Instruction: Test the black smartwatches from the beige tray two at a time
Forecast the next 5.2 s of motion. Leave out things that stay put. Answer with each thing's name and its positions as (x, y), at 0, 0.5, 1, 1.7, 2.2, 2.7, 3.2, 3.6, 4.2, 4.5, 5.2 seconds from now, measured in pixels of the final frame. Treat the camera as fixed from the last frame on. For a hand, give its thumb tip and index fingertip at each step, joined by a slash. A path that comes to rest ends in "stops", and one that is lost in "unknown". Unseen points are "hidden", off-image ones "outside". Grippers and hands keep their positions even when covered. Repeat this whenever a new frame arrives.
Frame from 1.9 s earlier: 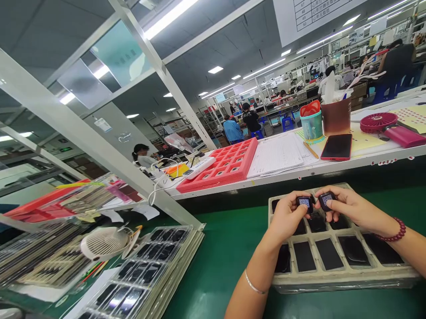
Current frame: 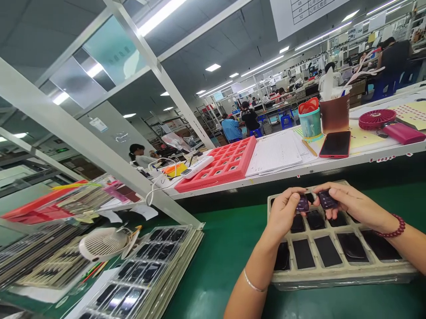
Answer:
left hand: (306, 195)/(306, 190) (308, 205)/(305, 186) (309, 205)/(308, 194) (308, 206)/(310, 195) (308, 207)/(309, 194) (307, 205)/(306, 191) (308, 208)/(306, 189) (306, 208)/(305, 186) (303, 210)/(306, 188) (302, 212)/(307, 189) (307, 205)/(305, 186)
right hand: (322, 193)/(312, 193) (321, 199)/(313, 187) (320, 201)/(311, 194) (320, 201)/(312, 195) stops

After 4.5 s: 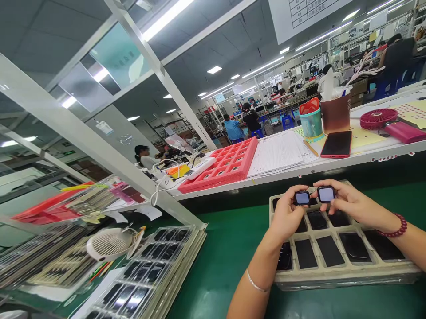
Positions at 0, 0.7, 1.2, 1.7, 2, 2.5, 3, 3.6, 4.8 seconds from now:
black smartwatch: (326, 194) (327, 196) (328, 197) (332, 199) (336, 199) (333, 193) (329, 193) (330, 198) (327, 196)
left hand: (304, 211)/(309, 188) (309, 205)/(306, 186) (310, 205)/(308, 190) (312, 197)/(309, 199) (304, 191)/(307, 194) (309, 202)/(308, 188) (309, 205)/(306, 189) (308, 200)/(308, 189) (306, 207)/(305, 186)
right hand: (323, 202)/(313, 187) (323, 204)/(312, 191) (322, 202)/(311, 191) (327, 193)/(319, 198) (327, 196)/(323, 200) (324, 198)/(319, 190) (324, 202)/(316, 187) (324, 202)/(315, 195) (323, 205)/(311, 187)

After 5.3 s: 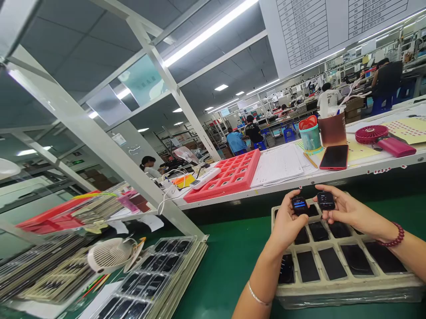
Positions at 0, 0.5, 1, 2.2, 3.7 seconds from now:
black smartwatch: (299, 204) (289, 194) (298, 203) (305, 208) (306, 209)
black smartwatch: (326, 200) (336, 186) (327, 200) (328, 206) (330, 208)
left hand: (311, 217)/(301, 192) (289, 197)/(293, 189) (307, 210)/(299, 191) (313, 217)/(312, 200) (309, 216)/(311, 199)
right hand: (323, 212)/(315, 188) (336, 184)/(320, 189) (327, 207)/(318, 191) (325, 214)/(314, 203) (328, 214)/(315, 204)

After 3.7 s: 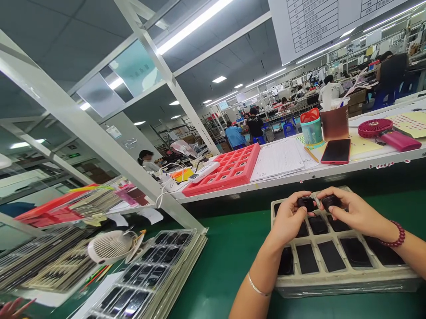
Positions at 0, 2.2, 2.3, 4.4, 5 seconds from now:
black smartwatch: (306, 204) (309, 256) (301, 219) (299, 212) (306, 204)
black smartwatch: (331, 203) (357, 222) (377, 268) (350, 201) (327, 201)
left hand: (309, 210)/(312, 194) (314, 275)/(318, 238) (308, 239)/(305, 207) (300, 239)/(300, 200) (314, 213)/(313, 200)
right hand: (328, 208)/(316, 199) (368, 226)/(337, 210) (414, 281)/(347, 244) (345, 210)/(327, 185) (324, 208)/(314, 198)

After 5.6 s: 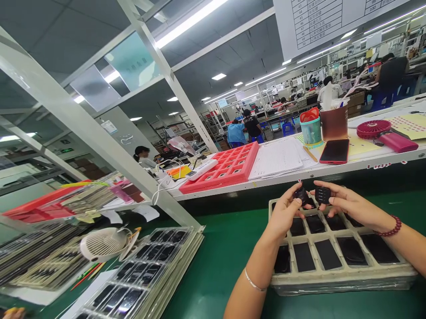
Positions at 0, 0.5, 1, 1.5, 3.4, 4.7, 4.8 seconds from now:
black smartwatch: (302, 196) (308, 205) (308, 206) (308, 206) hidden hidden hidden
black smartwatch: (322, 194) (324, 203) (322, 203) (323, 205) (332, 252) stops
black smartwatch: (381, 250) (381, 250) (381, 250) (381, 250) (381, 250) (398, 259) (400, 259)
left hand: (307, 200)/(303, 185) (314, 208)/(309, 188) (315, 208)/(310, 191) (315, 209)/(309, 193) (339, 257)/(323, 244) (330, 264)/(327, 253) (326, 253)/(325, 244)
right hand: (323, 199)/(311, 184) (324, 206)/(310, 197) (324, 207)/(310, 196) (323, 209)/(310, 198) (382, 247)/(367, 240) (385, 250)/(372, 242) (385, 250)/(373, 242)

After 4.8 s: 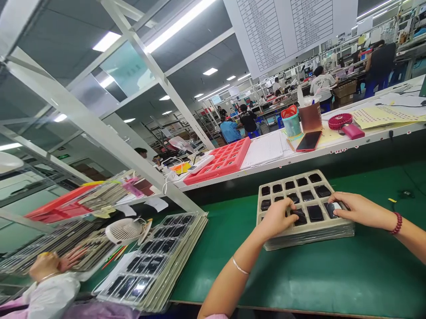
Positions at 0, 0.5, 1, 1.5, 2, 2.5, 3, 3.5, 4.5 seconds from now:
black smartwatch: (315, 213) (316, 213) (288, 182) (281, 189) stops
black smartwatch: (333, 210) (333, 209) (318, 186) (294, 181) (294, 185) (297, 187) stops
left hand: (295, 216)/(295, 211) (311, 209)/(312, 206) (294, 183)/(293, 178) (277, 187)/(283, 180) (284, 197)/(286, 183) (284, 189)/(286, 187) (285, 193)/(286, 189) (286, 194)/(286, 190) (285, 198)/(284, 186)
right hand: (334, 210)/(329, 207) (333, 210)/(328, 207) (316, 183)/(321, 185) (298, 181)/(292, 176) (295, 190)/(289, 183) (295, 187)/(292, 186) (294, 191)/(293, 188) (293, 191)/(291, 188) (297, 194)/(290, 184)

